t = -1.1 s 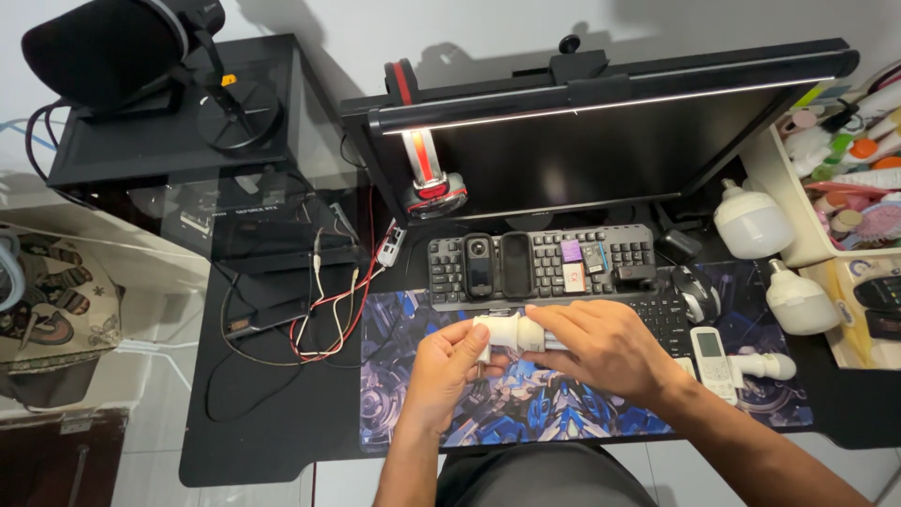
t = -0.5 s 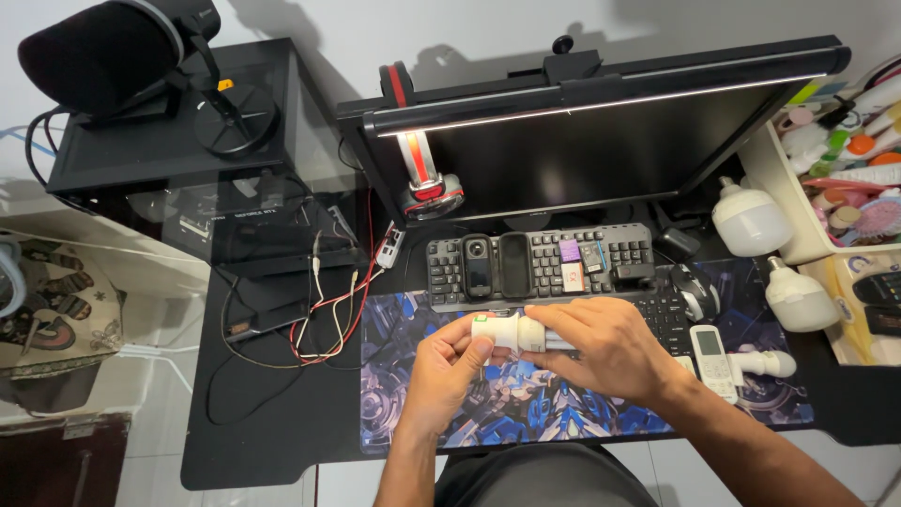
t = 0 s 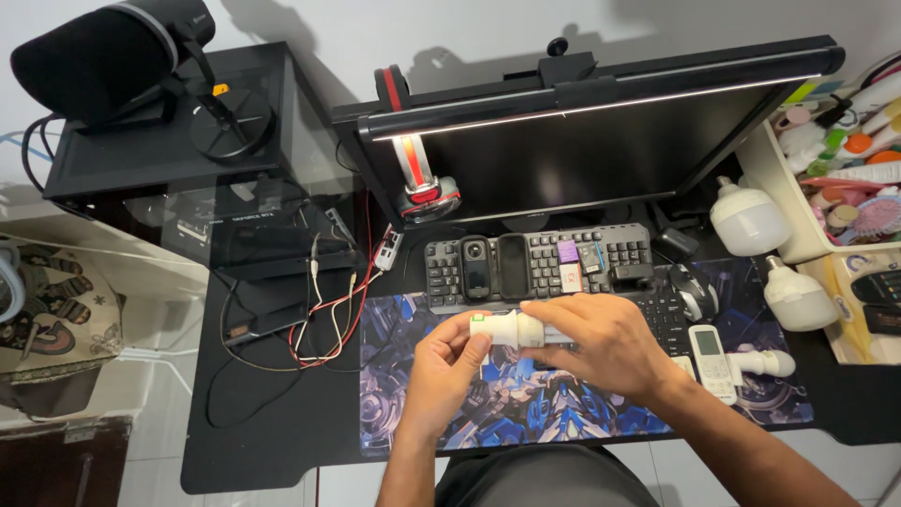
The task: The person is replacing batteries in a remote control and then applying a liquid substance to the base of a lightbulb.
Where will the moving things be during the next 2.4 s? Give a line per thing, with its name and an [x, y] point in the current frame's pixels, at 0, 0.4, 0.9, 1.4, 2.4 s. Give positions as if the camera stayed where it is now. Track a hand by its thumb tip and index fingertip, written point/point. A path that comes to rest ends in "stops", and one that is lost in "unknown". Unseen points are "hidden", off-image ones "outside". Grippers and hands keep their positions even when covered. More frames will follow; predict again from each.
white plug-in lamp socket with bulb: [515, 331] [581, 321] [726, 307] [780, 283] [758, 286]
left hand: [486, 337]/[492, 317] [544, 339]/[541, 307] [665, 336]/[657, 309] [670, 338]/[665, 319] [645, 336]/[640, 317]
right hand: [529, 356]/[529, 308] [593, 341]/[599, 299] [739, 338]/[750, 300] [763, 301]/[794, 300] [744, 304]/[773, 305]

